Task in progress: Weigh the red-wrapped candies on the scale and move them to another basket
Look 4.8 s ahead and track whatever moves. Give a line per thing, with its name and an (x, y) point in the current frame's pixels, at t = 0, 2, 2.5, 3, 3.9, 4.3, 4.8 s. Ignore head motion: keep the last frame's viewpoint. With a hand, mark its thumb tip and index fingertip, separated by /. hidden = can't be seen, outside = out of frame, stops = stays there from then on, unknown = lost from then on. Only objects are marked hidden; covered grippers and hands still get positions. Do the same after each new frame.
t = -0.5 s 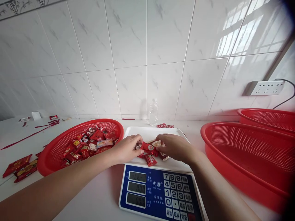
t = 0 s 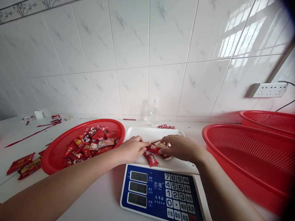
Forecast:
red candy with long white label: hidden hidden hidden hidden (107, 120) (147, 124) (140, 119)
small orange-red candy: hidden hidden hidden hidden (115, 129) (157, 130) (161, 125)
dark red candy packet: hidden hidden hidden hidden (110, 136) (151, 142) (147, 136)
left hand: (145, 147)/(151, 145) (115, 140)/(113, 141) unknown
right hand: (161, 149)/(164, 149) (163, 145)/(158, 135) (161, 144)/(157, 136) (162, 145)/(157, 136) (158, 143)/(154, 134) (156, 130)/(157, 134) (163, 126)/(164, 130)

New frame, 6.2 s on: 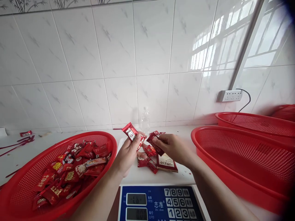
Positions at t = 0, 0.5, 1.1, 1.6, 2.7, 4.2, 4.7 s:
red candy with long white label: (130, 132) (149, 146) (161, 143) (154, 155) (153, 163) stops
left hand: (144, 133)/(145, 136) (158, 150)/(159, 156) (142, 140)/(143, 134) (135, 148)/(143, 151) (133, 153)/(139, 159) (150, 166)/(147, 163) (142, 159)/(141, 164)
right hand: (153, 139)/(162, 152) (149, 143)/(150, 146) (159, 138)/(165, 146) (159, 150)/(154, 149) (160, 157)/(152, 148) (161, 159)/(153, 158) (159, 157)/(153, 160)

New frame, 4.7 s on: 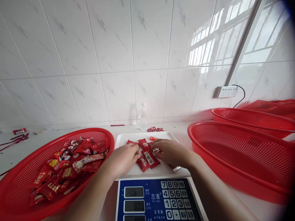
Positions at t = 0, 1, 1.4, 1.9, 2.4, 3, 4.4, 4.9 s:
large cream and red snack packet: hidden (167, 157) (171, 156) (214, 141) hidden hidden hidden hidden
left hand: (140, 154)/(138, 158) (129, 131)/(132, 127) (129, 135)/(131, 130) (128, 135)/(131, 132) (131, 137)/(135, 134) (133, 138)/(137, 135) (134, 138)/(137, 136) (136, 140)/(139, 137)
right hand: (156, 152)/(150, 154) (165, 159)/(161, 148) (176, 153)/(166, 141) (217, 138)/(207, 136) (201, 146)/(195, 144) (153, 154)/(146, 145) (154, 147)/(153, 141) (203, 136)/(197, 138)

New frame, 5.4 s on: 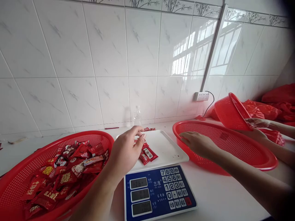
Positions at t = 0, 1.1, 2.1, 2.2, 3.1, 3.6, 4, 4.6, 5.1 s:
red candy with long white label: (148, 153) (173, 135) hidden hidden hidden hidden hidden hidden hidden
small red candy packet: (144, 158) (144, 158) (144, 158) (144, 158) (144, 158) (157, 147) hidden hidden hidden
left hand: (142, 134)/(145, 132) (144, 134)/(146, 132) (141, 132)/(143, 131) (141, 133)/(144, 131) (142, 133)/(144, 132) (142, 133)/(144, 132) (145, 136)/(148, 134) (151, 141)/(154, 138) (153, 144)/(155, 139)
right hand: (182, 137)/(179, 138) (175, 137)/(170, 135) (142, 147)/(139, 146) (142, 148)/(141, 145) (157, 150)/(155, 146) (161, 147)/(154, 149) (179, 137)/(176, 135) unknown

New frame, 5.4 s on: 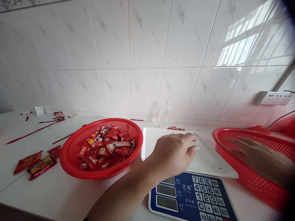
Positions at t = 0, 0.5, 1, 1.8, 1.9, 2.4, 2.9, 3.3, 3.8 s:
maroon candy packet: hidden hidden hidden hidden hidden hidden (112, 139) (145, 126) hidden
left hand: (197, 148)/(197, 142) (167, 145)/(169, 143) (103, 163)/(103, 149) (105, 175)/(105, 170) (106, 174)/(106, 170) (106, 163)/(110, 156) (111, 149)/(115, 141) (142, 137)/(142, 130) (173, 150)/(174, 142)

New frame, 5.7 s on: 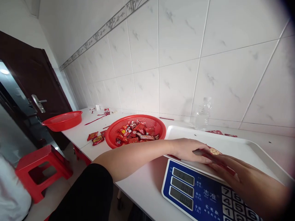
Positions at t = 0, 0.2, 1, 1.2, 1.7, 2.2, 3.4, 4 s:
maroon candy packet: hidden hidden (193, 145) (193, 143) (195, 141) (200, 144) (199, 141) (199, 141)
red candy with gold lettering: hidden hidden (181, 153) (189, 156) (192, 157) (200, 154) (193, 148) (191, 147)
square red candy packet: hidden hidden (207, 153) (207, 153) (207, 153) (209, 161) (212, 161) (210, 158)
left hand: (213, 163)/(213, 156) (208, 163)/(210, 155) (186, 153)/(188, 147) (195, 154)/(192, 144) (199, 154)/(197, 144) (210, 157)/(206, 143) (207, 157)/(196, 138) (181, 131)/(180, 125)

